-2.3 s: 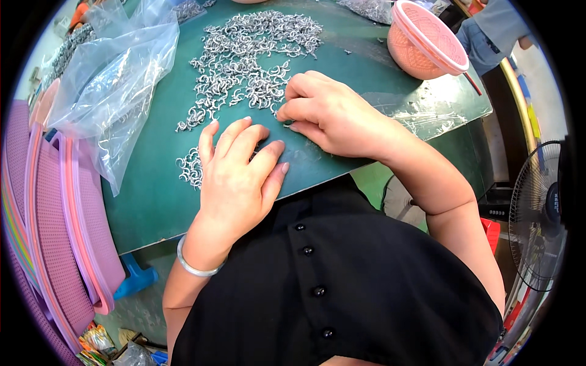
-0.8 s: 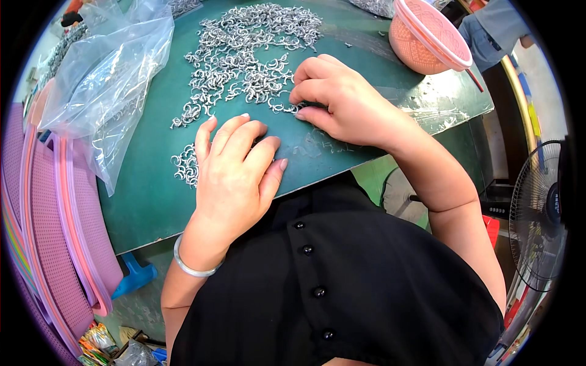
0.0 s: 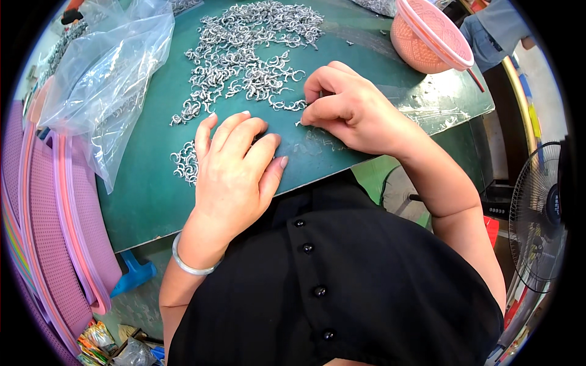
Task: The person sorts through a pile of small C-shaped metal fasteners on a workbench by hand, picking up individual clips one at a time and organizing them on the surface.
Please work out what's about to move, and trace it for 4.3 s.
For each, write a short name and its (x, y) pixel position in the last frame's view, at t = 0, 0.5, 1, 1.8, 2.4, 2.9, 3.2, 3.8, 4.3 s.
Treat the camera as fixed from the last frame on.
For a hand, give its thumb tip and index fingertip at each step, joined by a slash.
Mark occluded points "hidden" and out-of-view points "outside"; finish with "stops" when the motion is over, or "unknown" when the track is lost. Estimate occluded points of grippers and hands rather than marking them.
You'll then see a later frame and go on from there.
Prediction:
left hand: (274, 159)/(273, 140) (273, 159)/(272, 140) (277, 159)/(273, 141) (279, 162)/(278, 136) (278, 161)/(276, 136) (277, 159)/(274, 127) (278, 161)/(276, 137) stops
right hand: (314, 121)/(308, 118) (310, 125)/(307, 120) (309, 121)/(309, 118) (295, 104)/(296, 99) (297, 97)/(297, 99) (303, 101)/(292, 98) (316, 100)/(311, 96) (308, 108)/(308, 106) (307, 103)/(305, 100)

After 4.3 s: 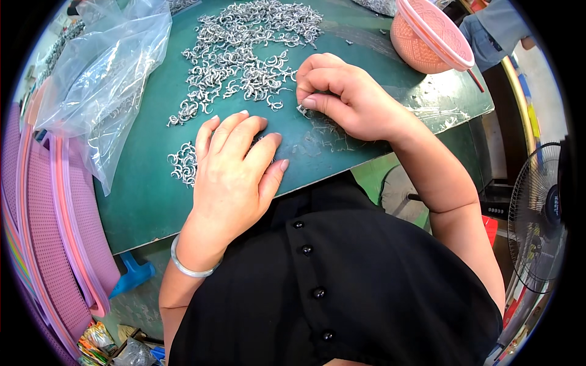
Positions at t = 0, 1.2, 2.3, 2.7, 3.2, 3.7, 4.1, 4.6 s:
C-shaped metal clip: (301, 110) (298, 119) (292, 134) (295, 129) (300, 120) (313, 111) (327, 101) (345, 81)
left hand: (275, 161)/(273, 139) (277, 164)/(284, 141) (276, 163)/(275, 144) stops
right hand: (306, 103)/(304, 100) (303, 122)/(306, 114) (302, 136)/(308, 128) (302, 133)/(305, 127) (310, 124)/(308, 122) (311, 120)/(300, 109) (337, 97)/(316, 82) (355, 78)/(343, 69)

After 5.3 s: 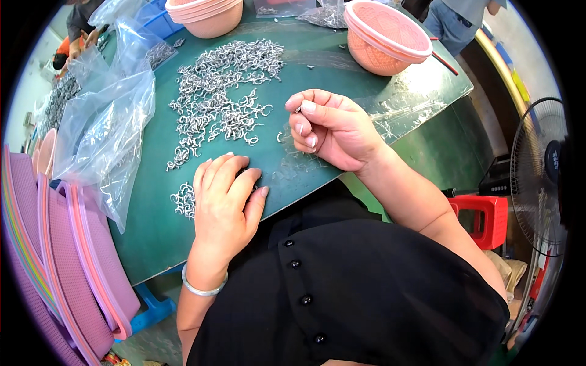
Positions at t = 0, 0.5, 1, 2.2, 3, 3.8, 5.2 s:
C-shaped metal clip: (279, 137) (279, 137) (279, 137) (279, 137) (281, 140) (269, 152) (264, 159)
right hand: (309, 100)/(292, 104) (305, 100)/(289, 109) (303, 104)/(289, 112) (278, 143)/(268, 142) (287, 134)/(284, 132) (275, 147)/(276, 145) (278, 146)/(273, 140)

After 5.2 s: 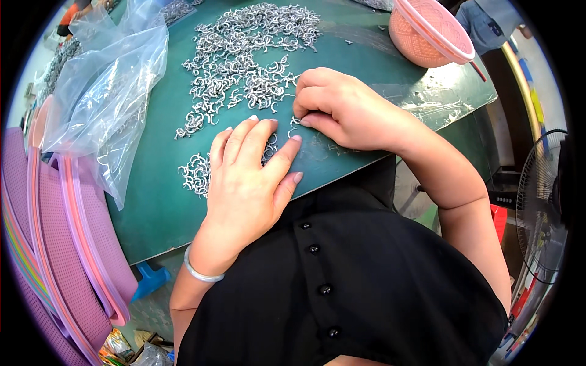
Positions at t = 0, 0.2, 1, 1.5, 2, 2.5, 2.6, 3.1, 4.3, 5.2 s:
C-shaped metal clip: (296, 121) (294, 122) (303, 100) (304, 135) stops
C-shaped metal clip: hidden hidden (295, 112) (295, 112) (297, 116) (303, 119) (306, 119) (314, 119) hidden hidden
right hand: (307, 121)/(302, 113) (306, 123)/(303, 116) (308, 97)/(302, 95) (312, 110)/(308, 105) (304, 115)/(304, 110) (310, 119)/(309, 113) (312, 119)/(310, 111) (320, 122)/(318, 113) (296, 117)/(292, 114) (297, 109)/(297, 106)

